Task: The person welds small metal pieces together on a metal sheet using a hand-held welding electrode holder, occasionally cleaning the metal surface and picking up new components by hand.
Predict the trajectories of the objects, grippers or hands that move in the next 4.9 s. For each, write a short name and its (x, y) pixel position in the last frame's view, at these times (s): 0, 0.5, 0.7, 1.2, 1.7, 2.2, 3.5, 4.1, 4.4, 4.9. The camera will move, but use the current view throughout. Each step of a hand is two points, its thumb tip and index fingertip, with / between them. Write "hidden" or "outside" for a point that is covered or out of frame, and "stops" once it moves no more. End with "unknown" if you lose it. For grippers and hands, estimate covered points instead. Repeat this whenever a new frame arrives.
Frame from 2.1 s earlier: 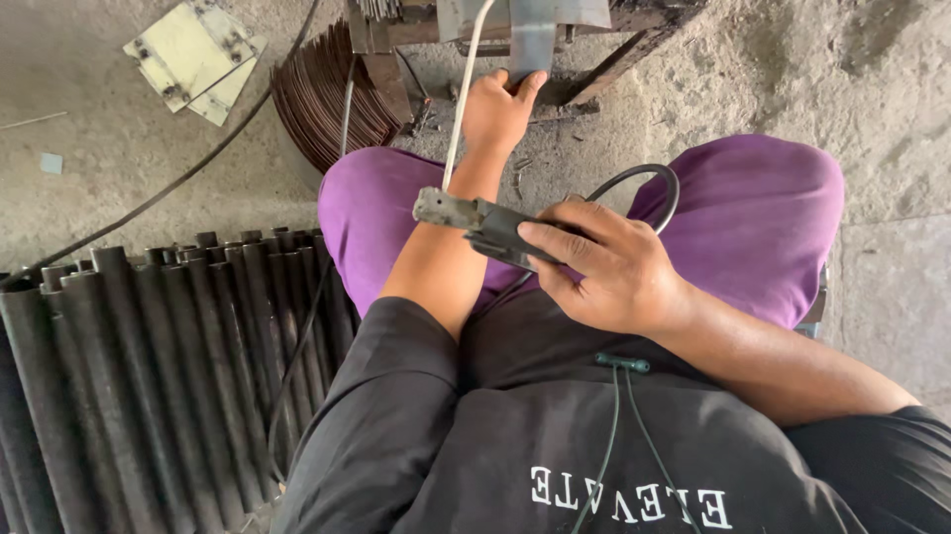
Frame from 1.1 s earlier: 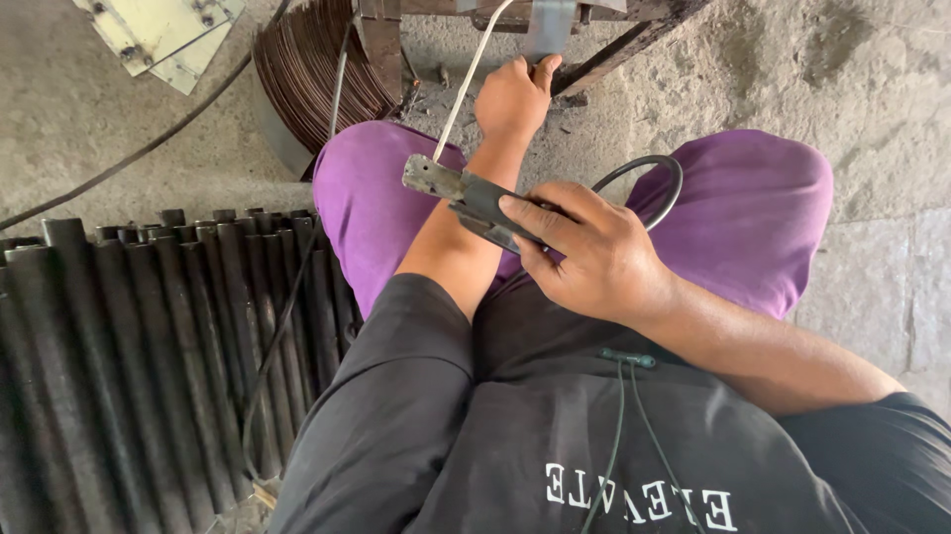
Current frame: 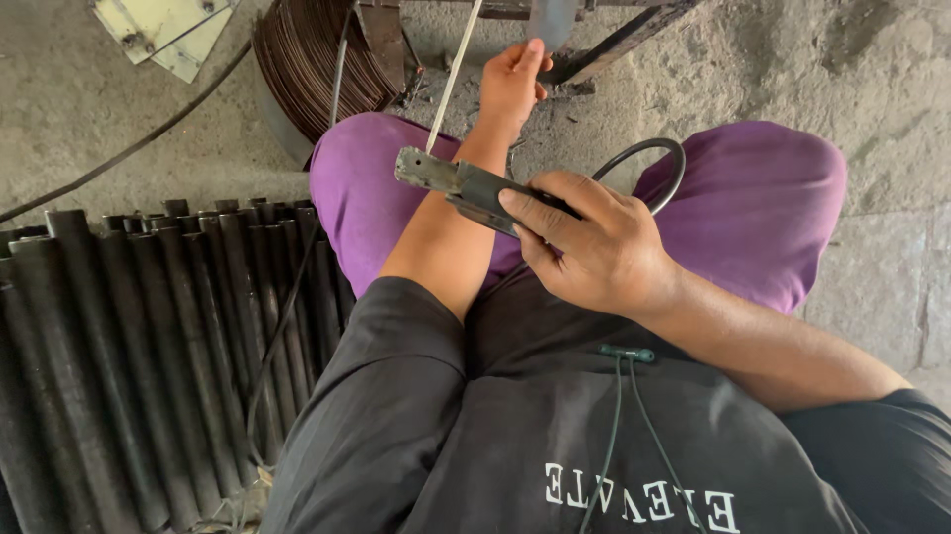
black welding electrode holder with rod: (484, 194) (491, 195) (493, 196) (494, 193) (496, 192) (498, 191) (497, 188) (501, 183) (678, 92) (535, 213)
left hand: (541, 37)/(552, 47) (550, 26)/(557, 48) (556, 30)/(564, 51) (565, 32)/(567, 58) (569, 35)/(563, 70) (567, 38)/(561, 78) (569, 141)/(542, 137) (568, 142)/(545, 137) (567, 143)/(546, 141) (565, 148)/(538, 142)
right hand: (523, 222)/(508, 194) (529, 226)/(511, 196) (530, 227)/(510, 196) (531, 225)/(511, 194) (532, 224)/(511, 193) (534, 219)/(513, 188) (529, 221)/(519, 186) (530, 218)/(520, 179) (658, 137)/(726, 61) (575, 232)/(563, 210)

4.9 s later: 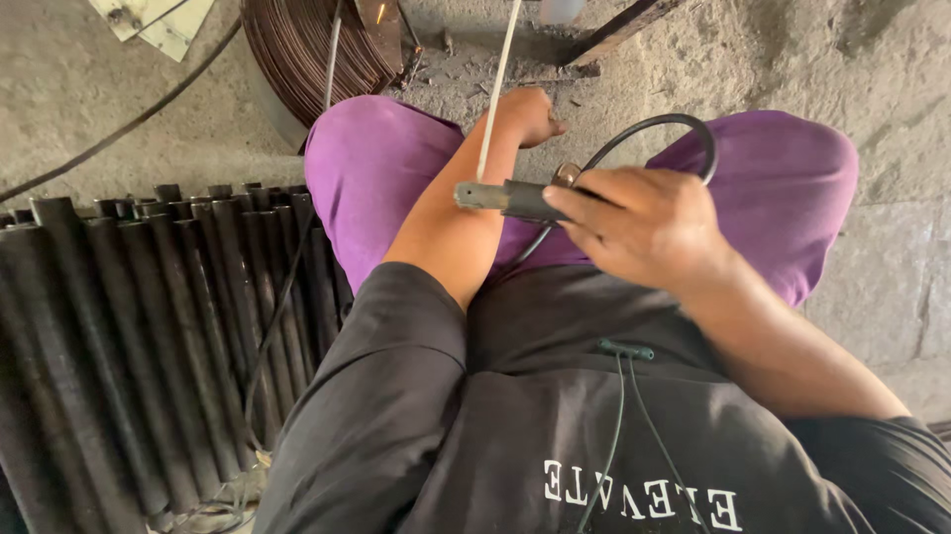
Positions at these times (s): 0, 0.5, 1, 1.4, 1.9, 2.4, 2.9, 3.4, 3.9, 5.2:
black welding electrode holder with rod: (535, 202) (548, 178) (542, 179) (545, 177) (786, 81) (545, 177) (762, 86) (548, 183) (744, 94) (551, 186)
left hand: (568, 132)/(540, 125) (563, 132)/(533, 126) (561, 131)/(523, 138) (562, 129)/(541, 128) (559, 131)/(538, 126) (559, 133)/(532, 132) (556, 132)/(531, 132) (556, 133)/(528, 134) stops
right hand: (575, 222)/(563, 200) (567, 204)/(580, 167) (560, 202)/(574, 163) (563, 202)/(578, 163) (741, 126)/(777, 77) (563, 208)/(570, 154) (730, 124)/(711, 125) (565, 213)/(570, 159) (702, 137)/(711, 103) (569, 217)/(577, 165)

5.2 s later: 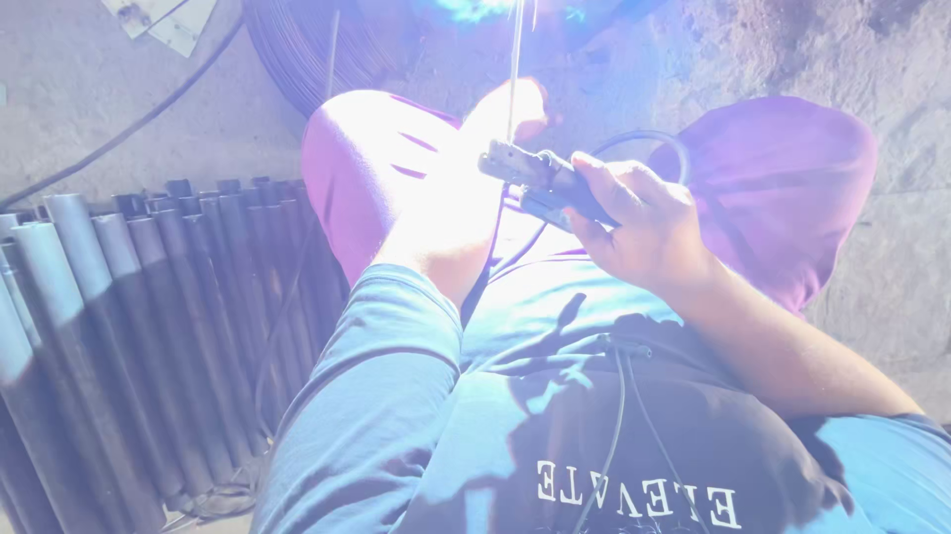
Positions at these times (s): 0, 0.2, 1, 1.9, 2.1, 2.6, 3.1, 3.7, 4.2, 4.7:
black welding electrode holder with rod: (554, 178) (553, 179) (550, 174) (795, 81) (774, 87) (713, 92) (697, 92) (693, 97) stops
left hand: (563, 119)/(533, 124) (564, 118)/(535, 124) (565, 122)/(538, 116) (539, 137)/(523, 123) (473, 145)/(460, 116) (374, 95)/(359, 75) (381, 106)/(365, 86) stops
right hand: (574, 210)/(581, 156) (571, 210)/(580, 156) (568, 205)/(576, 149) (818, 91)/(822, 33) (722, 104)/(769, 73) (660, 126)/(713, 77) (653, 121)/(696, 78) (651, 123)/(692, 87) (644, 132)/(691, 88) (646, 127)/(683, 97)

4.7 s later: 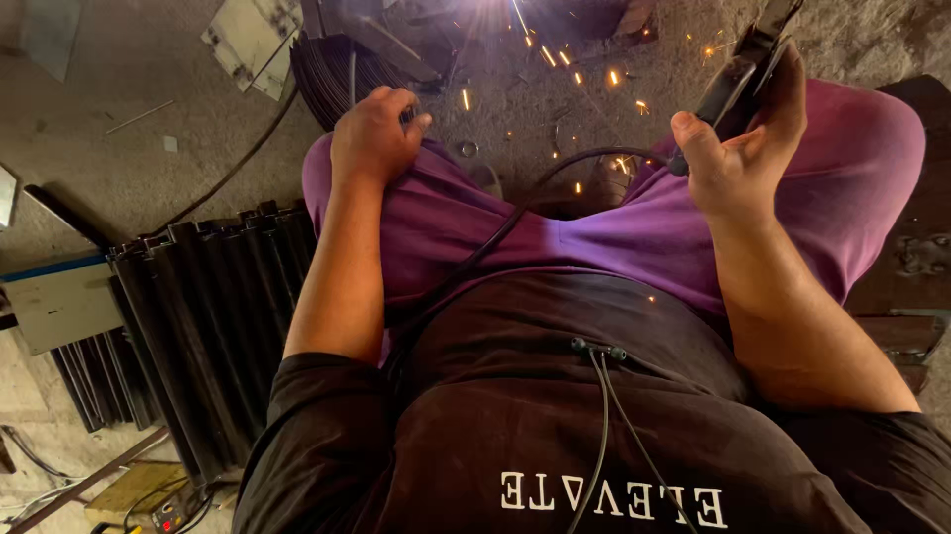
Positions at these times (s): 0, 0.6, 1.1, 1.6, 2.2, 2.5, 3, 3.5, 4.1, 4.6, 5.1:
black welding electrode holder with rod: (740, 77) (738, 76) (740, 76) (808, 69) (516, 124) (517, 92) (521, 93) stops
left hand: (425, 119)/(411, 105) (426, 117)/(412, 105) (425, 119)/(414, 101) (515, 72)/(502, 53) (591, 53)/(561, 16) (600, 43)/(594, 6) (624, 40)/(609, 1) (597, 37)/(598, 6) (589, 37)/(600, 0) (583, 35)/(595, 0) (602, 42)/(601, 11)
right hand: (688, 113)/(731, 74) (683, 116)/(736, 59) (686, 114)/(735, 62) (759, 89)/(838, 23) (525, 159)/(508, 103) (530, 131)/(512, 72) (534, 130)/(518, 68) stops

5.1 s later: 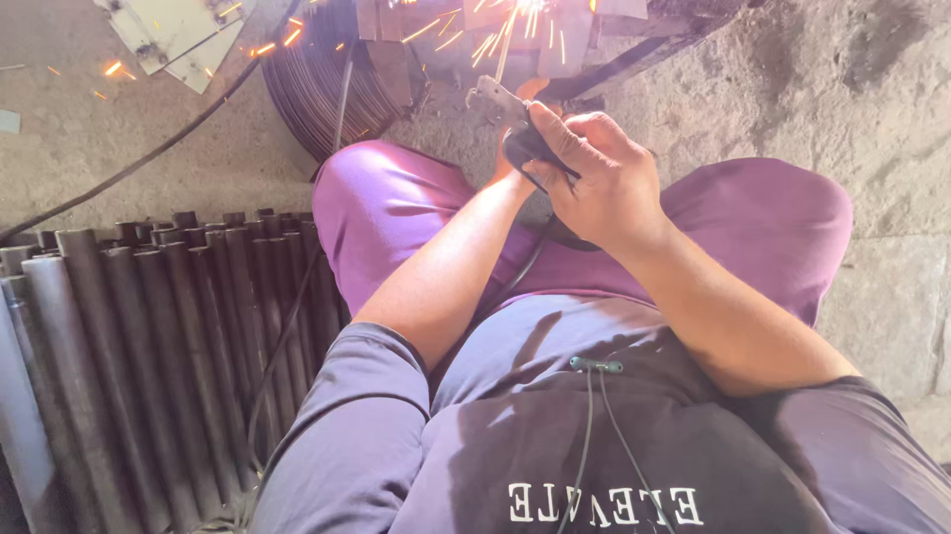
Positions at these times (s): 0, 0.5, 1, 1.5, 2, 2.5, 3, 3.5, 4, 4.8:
black welding electrode holder with rod: (525, 128) (522, 127) (522, 126) (522, 157) (520, 156) (521, 157) (518, 158) (517, 156) (516, 157) (717, 108)
left hand: (552, 102)/(548, 75) (546, 99)/(549, 70) (555, 105)/(550, 74) (572, 117)/(542, 78) (572, 122)/(537, 75) (588, 128)/(581, 111) (595, 142)/(610, 143) (573, 134)/(590, 132) (564, 123)/(579, 119) (537, 187)/(524, 180)
right hand: (530, 165)/(535, 110) (529, 166)/(532, 109) (527, 165)/(533, 107) (528, 196)/(527, 139) (530, 192)/(524, 141) (530, 191)/(525, 139) (527, 196)/(522, 143) (527, 196)/(520, 140) (524, 193)/(520, 139) (698, 120)/(742, 75)

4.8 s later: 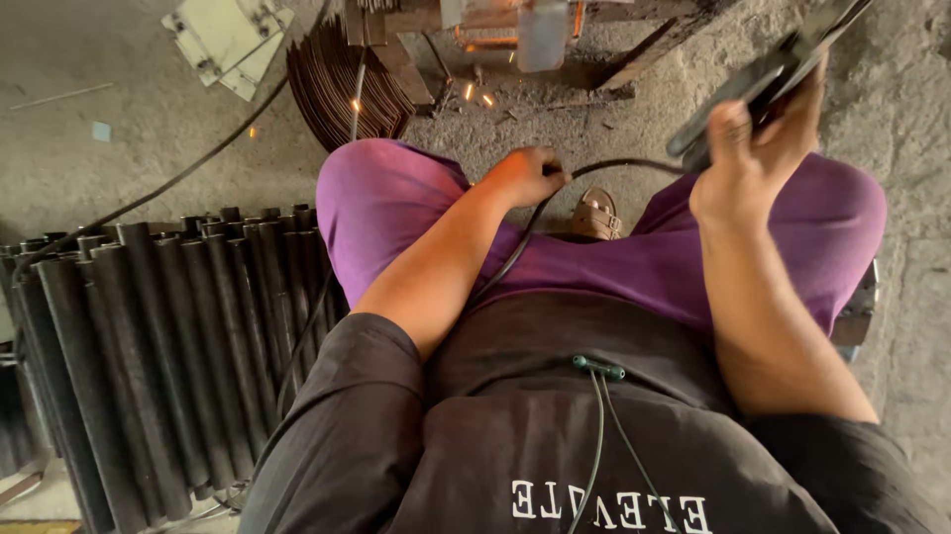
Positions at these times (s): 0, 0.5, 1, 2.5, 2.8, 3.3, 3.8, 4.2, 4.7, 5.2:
black welding electrode holder with rod: (750, 92) (709, 97) (657, 147) (618, 157) (606, 156) (607, 157) (638, 145) (677, 130) (694, 131) (687, 136)
left hand: (569, 180)/(557, 174) (553, 192)/(544, 184) (584, 196)/(572, 187) (607, 205)/(604, 183) (601, 207)/(599, 186) (613, 210)/(618, 177) (614, 205)/(601, 194) (609, 182)/(594, 168) outside/(370, 7) outside
right hand: (725, 106)/(782, 53) (648, 132)/(707, 87) (601, 185)/(677, 116) (590, 193)/(638, 116) (588, 194)/(624, 120) (586, 197)/(620, 121) (594, 185)/(661, 105) (617, 174)/(708, 88) (623, 166)/(724, 82) (618, 168)/(716, 92)

